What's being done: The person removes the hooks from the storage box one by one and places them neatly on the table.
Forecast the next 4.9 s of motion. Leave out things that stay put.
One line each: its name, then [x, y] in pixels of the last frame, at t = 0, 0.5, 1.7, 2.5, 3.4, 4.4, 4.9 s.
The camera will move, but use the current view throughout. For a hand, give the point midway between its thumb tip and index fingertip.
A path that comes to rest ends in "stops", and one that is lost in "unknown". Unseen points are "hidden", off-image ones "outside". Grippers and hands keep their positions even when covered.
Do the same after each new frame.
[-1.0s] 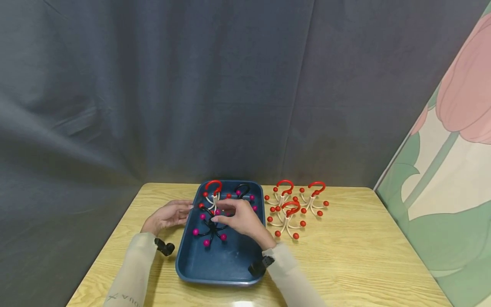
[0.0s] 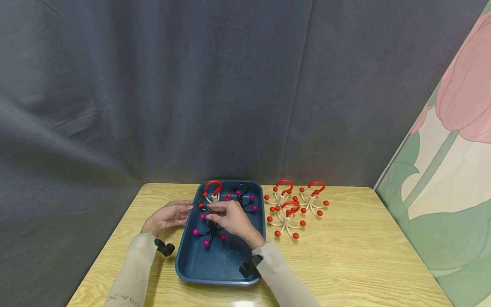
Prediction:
black multi-prong hook with pink tips: [212, 227] [211, 227] [210, 225] [218, 217] [262, 217] [312, 221] [321, 219]
right hand: [212, 212] [213, 212] [213, 210] [223, 200] [272, 199] [326, 205] [335, 204]

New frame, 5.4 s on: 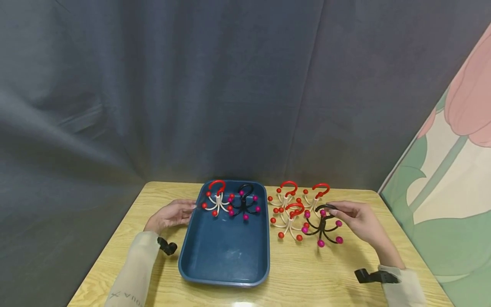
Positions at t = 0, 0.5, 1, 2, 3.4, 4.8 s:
right hand: [334, 209] [330, 210] [330, 210] [323, 198] [260, 184] [250, 185]

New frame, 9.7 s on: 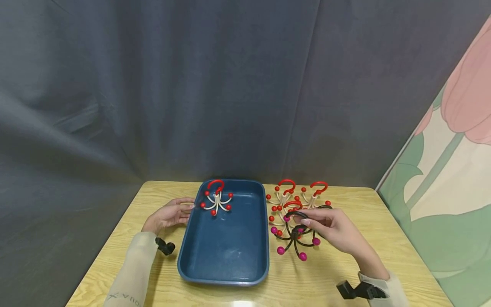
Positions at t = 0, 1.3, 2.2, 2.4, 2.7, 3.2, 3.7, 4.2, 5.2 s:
black multi-prong hook with pink tips: [295, 234] [293, 241] stops
right hand: [304, 219] [303, 226] [303, 228] [302, 227] [302, 221] [289, 208] [265, 197] [246, 191] [230, 180]

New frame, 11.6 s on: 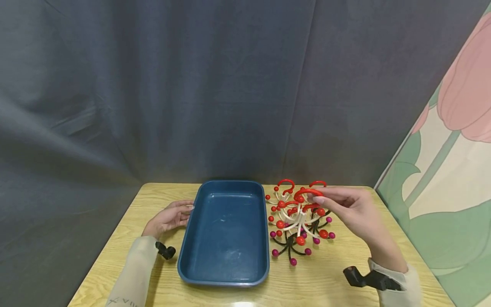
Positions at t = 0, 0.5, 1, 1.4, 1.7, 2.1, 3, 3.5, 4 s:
white multi-prong hook with red top and tips: [302, 217] [320, 234] [328, 248] [327, 251] [325, 251] stops
right hand: [318, 198] [339, 216] [344, 231] [344, 235] [339, 237] [338, 237] [339, 237] [338, 237] [338, 231]

